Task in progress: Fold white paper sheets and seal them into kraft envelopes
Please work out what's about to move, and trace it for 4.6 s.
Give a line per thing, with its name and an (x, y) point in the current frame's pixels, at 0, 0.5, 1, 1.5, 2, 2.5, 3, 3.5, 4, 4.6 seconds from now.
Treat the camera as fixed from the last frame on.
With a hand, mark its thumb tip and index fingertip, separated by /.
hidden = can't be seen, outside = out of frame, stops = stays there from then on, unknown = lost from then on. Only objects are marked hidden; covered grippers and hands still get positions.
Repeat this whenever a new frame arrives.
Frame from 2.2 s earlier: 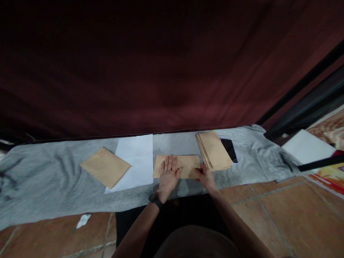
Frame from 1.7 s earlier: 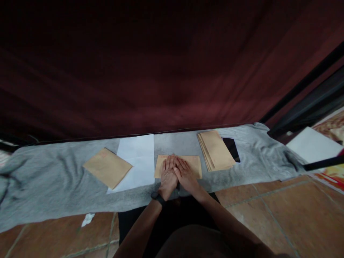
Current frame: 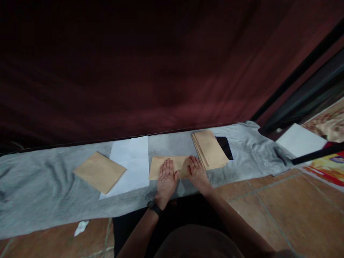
kraft envelope: (173, 168) (173, 168) (187, 151) (177, 159) (174, 160) stops
left hand: (177, 172)/(172, 161) (175, 175)/(171, 162) (170, 164)/(171, 159) (173, 168)/(173, 166) (167, 168)/(166, 160) (182, 160)/(183, 152) (181, 164)/(183, 156) (178, 181)/(181, 170) stops
right hand: (190, 168)/(189, 159) (190, 156)/(187, 157) (184, 160)/(181, 158) (177, 181)/(172, 176) (186, 179)/(180, 173) (185, 180)/(180, 172) (185, 180)/(180, 172) (185, 181)/(180, 172) (184, 182)/(180, 172) (182, 181)/(179, 172)

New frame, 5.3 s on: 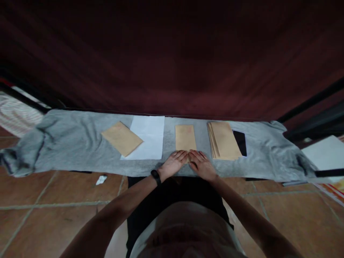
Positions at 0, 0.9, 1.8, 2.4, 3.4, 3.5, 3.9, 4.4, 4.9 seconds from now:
right hand: (191, 164)/(188, 154) (191, 164)/(188, 155) (191, 163)/(187, 156) (192, 160)/(187, 157) (185, 135)/(186, 127) (184, 136)/(186, 127) (182, 143)/(182, 134) (181, 152)/(179, 143) (182, 164)/(180, 152)

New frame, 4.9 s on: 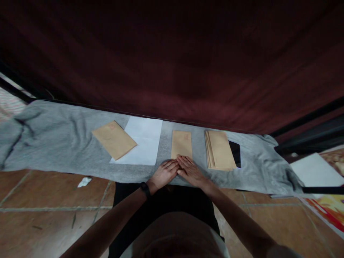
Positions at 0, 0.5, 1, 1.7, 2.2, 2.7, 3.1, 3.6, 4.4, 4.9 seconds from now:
left hand: (178, 172)/(181, 168) (179, 172)/(184, 165) (179, 173)/(184, 166) (177, 173)/(185, 168) (177, 174)/(184, 168) (178, 171)/(182, 167) (176, 171)/(183, 167) (178, 176)/(182, 167) (176, 178)/(179, 167) (186, 181)/(186, 167)
right hand: (177, 172)/(176, 159) (180, 180)/(178, 169) (188, 176)/(185, 165) (188, 179)/(182, 169) (187, 176)/(181, 170) (187, 169)/(183, 167) (187, 168)/(184, 167) (182, 178)/(179, 168) (191, 177)/(188, 167) (191, 177)/(188, 167)

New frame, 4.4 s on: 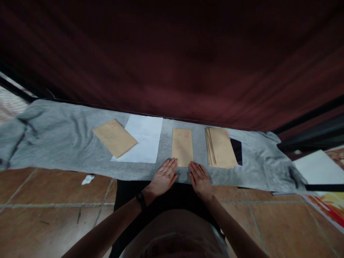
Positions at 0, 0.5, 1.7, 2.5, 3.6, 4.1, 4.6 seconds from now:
left hand: (176, 175)/(180, 164) (186, 178)/(186, 165) (186, 161)/(187, 150) (192, 142)/(191, 133) (184, 170)/(188, 162) (178, 181)/(182, 166) (176, 182)/(176, 165)

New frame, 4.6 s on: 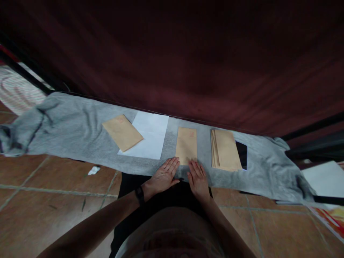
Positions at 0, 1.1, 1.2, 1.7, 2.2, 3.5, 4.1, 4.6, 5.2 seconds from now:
right hand: (189, 174)/(188, 163) (193, 176)/(193, 165) (194, 176)/(194, 165) (188, 176)/(187, 164) (193, 176)/(193, 165) (193, 172)/(190, 164) (198, 161)/(193, 159) (193, 162)/(188, 165) (189, 172)/(188, 161)

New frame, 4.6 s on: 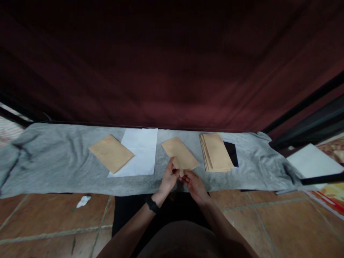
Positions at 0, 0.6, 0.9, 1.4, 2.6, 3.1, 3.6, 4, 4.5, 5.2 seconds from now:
kraft envelope: (180, 155) (176, 155) (177, 155) (176, 154) (177, 154) (214, 143) (216, 149) stops
left hand: (181, 170)/(175, 157) (171, 169)/(173, 159) (186, 174)/(188, 165) (183, 160)/(185, 152) (186, 175)/(187, 162) (184, 176)/(186, 163) (183, 175)/(185, 164) (159, 169)/(154, 158) (146, 174)/(149, 167) (146, 174)/(153, 167)
right hand: (187, 170)/(183, 174) (185, 181)/(182, 170) (184, 182)/(182, 173) (184, 181)/(182, 171) (189, 167)/(189, 167) (228, 157)/(230, 159) (230, 163)/(232, 161) (205, 168)/(202, 162) (168, 169)/(167, 167) (161, 163)/(161, 162)

